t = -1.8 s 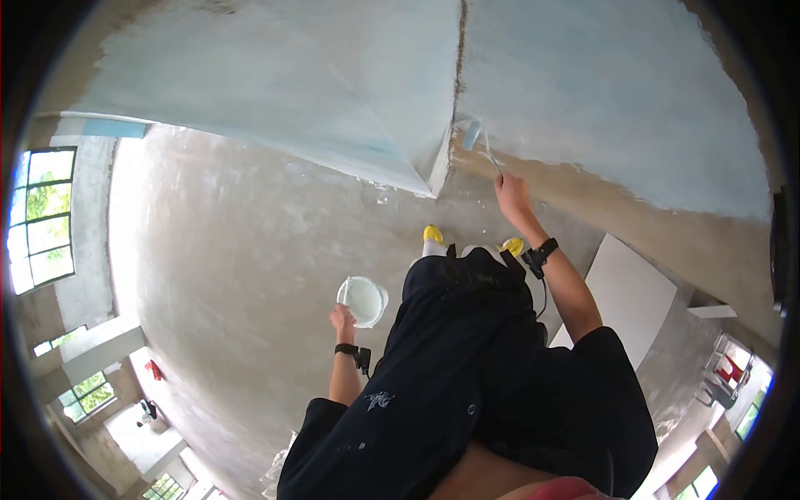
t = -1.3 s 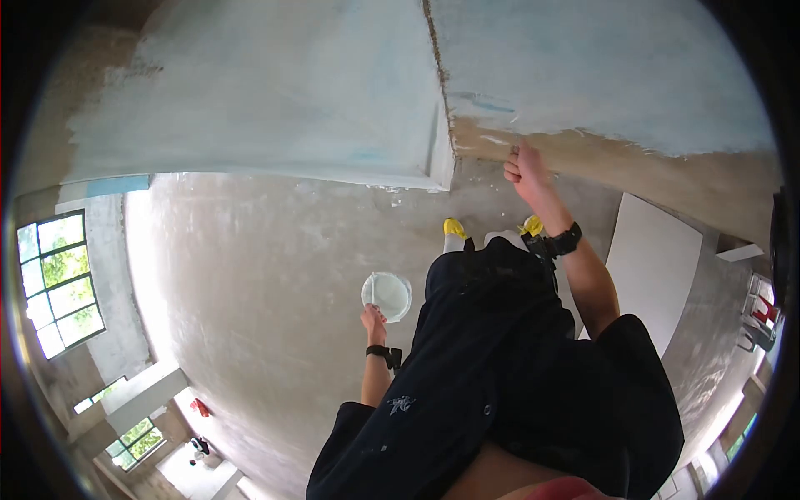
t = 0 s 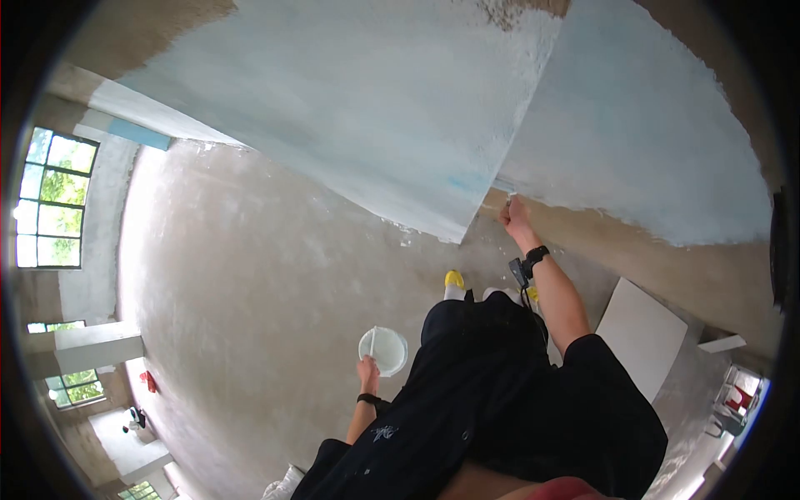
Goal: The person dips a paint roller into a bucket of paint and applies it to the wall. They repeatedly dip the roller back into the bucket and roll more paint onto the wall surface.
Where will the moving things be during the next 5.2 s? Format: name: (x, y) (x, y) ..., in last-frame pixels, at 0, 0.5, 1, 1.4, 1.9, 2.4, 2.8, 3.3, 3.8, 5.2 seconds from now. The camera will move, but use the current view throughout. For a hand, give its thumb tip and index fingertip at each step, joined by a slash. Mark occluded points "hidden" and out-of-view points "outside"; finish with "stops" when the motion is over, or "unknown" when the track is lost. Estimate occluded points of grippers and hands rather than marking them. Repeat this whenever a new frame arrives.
small blue paint roller: (509, 190) (556, 176) (518, 187) (580, 194) (540, 205) (574, 204) (539, 208) (609, 237) (620, 252) (671, 223)
white paint bucket: (382, 351) (378, 351) (383, 349) (384, 343) (400, 350) (402, 359) (392, 358) (397, 354) (420, 332) (436, 338)
left hand: (367, 355)/(372, 360) (364, 355)/(370, 361) (365, 352)/(371, 358) (372, 344)/(377, 352) (383, 357)/(389, 363) (391, 365)/(397, 372) (378, 367)/(385, 374) (381, 356)/(385, 364) (404, 335)/(407, 344) (424, 340)/(425, 350)
right hand: (511, 193)/(513, 205) (580, 209)/(578, 224) (529, 198)/(530, 207) (600, 230)/(599, 245) (550, 208)/(548, 217) (588, 225)/(588, 236) (548, 210)/(548, 216) (609, 252)/(608, 265) (631, 283)/(623, 287) (671, 287)/(659, 292)

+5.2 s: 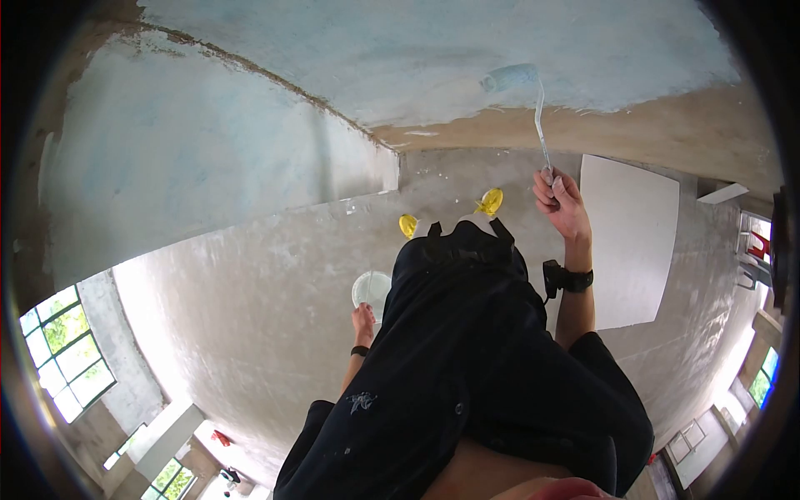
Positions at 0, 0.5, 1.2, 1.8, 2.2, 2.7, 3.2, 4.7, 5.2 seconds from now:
small blue paint roller: (531, 100) (521, 103) (491, 117) (509, 111) (520, 108) (549, 103) (536, 109) (498, 129) (518, 121)
white paint bucket: (375, 296) (374, 301) (374, 299) (372, 300) (375, 302) (373, 301) (370, 304) (372, 305) (367, 312)
left hand: (366, 302)/(370, 311) (365, 306)/(370, 314) (365, 305)/(369, 314) (364, 304)/(369, 314) (366, 307)/(370, 317) (362, 307)/(369, 317) (361, 309)/(367, 318) (363, 311)/(369, 319) (355, 317)/(361, 322)
right hand: (562, 177)/(550, 187) (556, 185)/(549, 193) (538, 196)/(537, 190) (543, 191)/(539, 191) (544, 189)/(540, 200) (564, 173)/(555, 189) (538, 173)/(533, 185) (512, 146)/(513, 157) (537, 147)/(538, 160)

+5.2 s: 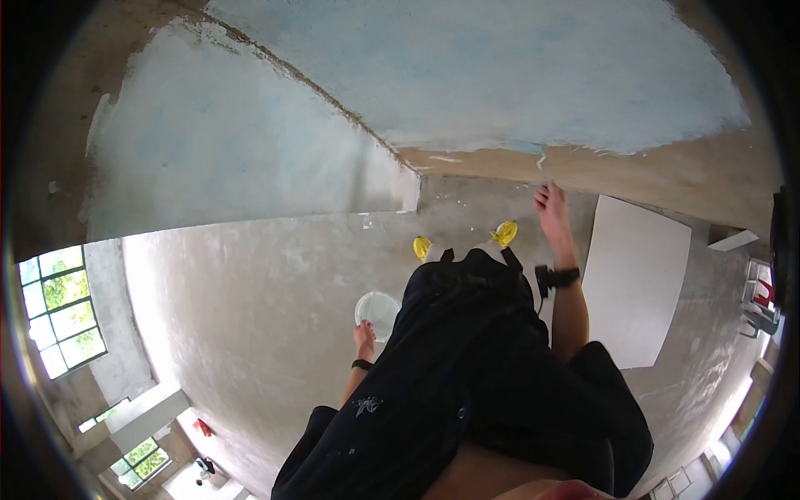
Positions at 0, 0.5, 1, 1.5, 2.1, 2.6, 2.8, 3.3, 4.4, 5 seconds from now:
small blue paint roller: (535, 154) (537, 154) (526, 153) (549, 150) (367, 139) (366, 144) (373, 151) (388, 146) (399, 149) (416, 181)
white paint bucket: (378, 316) (373, 317) (372, 316) (365, 313) (355, 323) (347, 334) (347, 334) (349, 334) (356, 336) (335, 330)
left hand: (365, 320)/(370, 325) (359, 323)/(364, 329) (357, 321)/(362, 326) (350, 319)/(355, 326) (345, 329)/(350, 333) (338, 339)/(344, 343) (337, 341)/(343, 344) (340, 341)/(348, 343) (347, 344)/(354, 346) (323, 336)/(334, 339)
right hand: (550, 178)/(549, 190) (553, 183)/(552, 194) (549, 186)/(549, 197) (568, 194)/(567, 208) (399, 184)/(404, 201) (394, 168)/(397, 181) (397, 163)/(395, 173) (414, 162)/(413, 170) (424, 161)/(424, 169) (454, 199)/(458, 210)

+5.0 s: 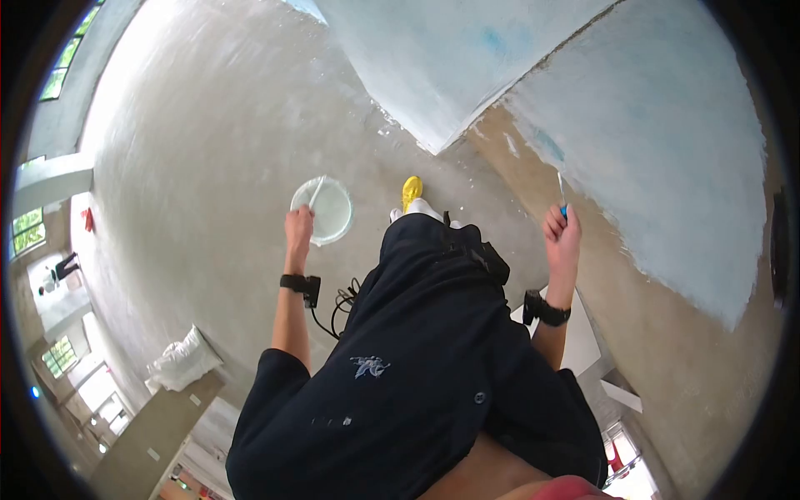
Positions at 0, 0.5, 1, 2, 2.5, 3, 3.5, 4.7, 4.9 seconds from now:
small blue paint roller: (555, 161) (507, 208) (460, 254) (472, 259) (521, 226) (510, 231) (477, 248) (580, 183) (554, 150)
white paint bucket: (321, 210) (386, 213) (436, 236) (451, 247) (464, 255) (471, 253) (474, 259) (425, 202) (380, 180)
left hand: (304, 208)/(313, 219) (354, 186)/(358, 207) (411, 195)/(406, 218) (439, 187)/(430, 222) (459, 192)/(442, 229) (469, 189)/(454, 222) (478, 181)/(461, 220) (397, 156)/(397, 186) (351, 154)/(353, 173)
right hand: (569, 204)/(566, 216) (545, 282)/(533, 289) (511, 309)/(505, 324) (521, 317)/(516, 333) (525, 329)/(520, 325) (514, 334)/(517, 328) (509, 322)/(522, 318) (559, 258)/(564, 259) (544, 202)/(549, 205)

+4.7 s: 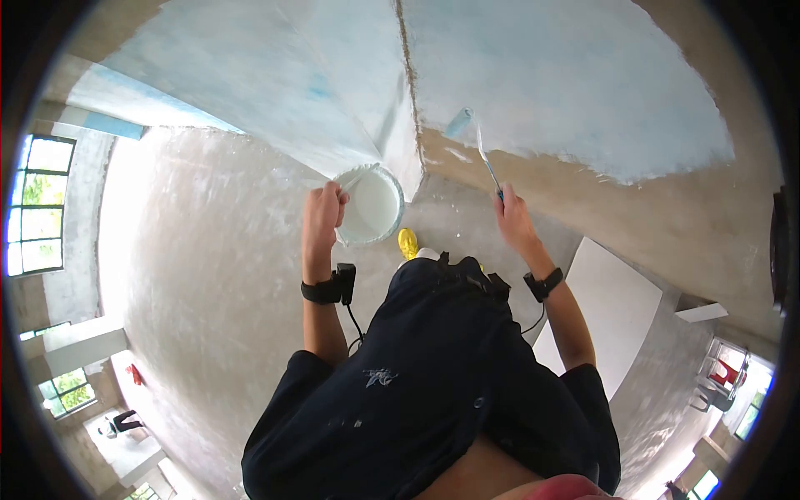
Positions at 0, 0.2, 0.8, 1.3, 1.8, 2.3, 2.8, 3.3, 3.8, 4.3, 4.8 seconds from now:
small blue paint roller: (472, 135) (458, 130) (447, 121) (424, 113) (443, 119) (450, 104) (436, 126) (445, 114) (447, 114) (481, 100) (497, 78)
white paint bucket: (366, 205) (346, 215) (318, 262) (325, 269) (335, 278) (333, 280) (333, 279) (332, 286) (329, 281) (333, 273) (333, 274)
left hand: (335, 186)/(344, 203) (319, 207)/(325, 218) (300, 259)/(309, 266) (309, 271)/(318, 276) (318, 278)/(327, 286) (319, 279)/(326, 287) (321, 282)/(324, 290) (320, 288)/(326, 297) (315, 283)/(322, 292) (319, 273)/(324, 281) (323, 272)/(327, 281)
right hand: (497, 196)/(503, 194) (474, 170)/(480, 170) (454, 153)/(457, 159) (437, 151)/(444, 151) (454, 162)/(462, 158) (463, 133)/(461, 149) (441, 134)/(438, 141) (456, 126)/(451, 136) (463, 126)/(460, 134) (481, 141)/(474, 156) (489, 136)/(481, 148)

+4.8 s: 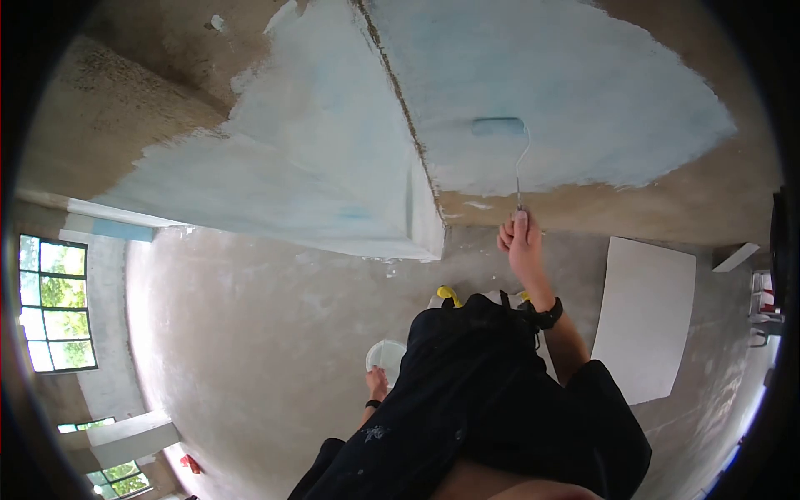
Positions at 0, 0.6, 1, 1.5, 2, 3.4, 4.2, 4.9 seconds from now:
small blue paint roller: (514, 142) (514, 86) (500, 127) (497, 161) (478, 164) (445, 191) (501, 198) (547, 216)
white paint bucket: (388, 362) (394, 361) (397, 364) (395, 369) (391, 365) (395, 375) (387, 364) (384, 311)
left hand: (377, 363)/(383, 371) (383, 363)/(387, 371) (386, 366)/(393, 374) (383, 370)/(389, 377) (378, 368)/(387, 374) (384, 380)/(391, 385) (375, 368)/(383, 375) (367, 324)/(375, 332)
right hand: (522, 212)/(516, 226) (516, 179)/(511, 196) (495, 205)/(495, 219) (496, 223)/(497, 235) (476, 221)/(478, 235) (455, 199)/(456, 209) (519, 217)/(521, 230) (565, 242)/(568, 257)

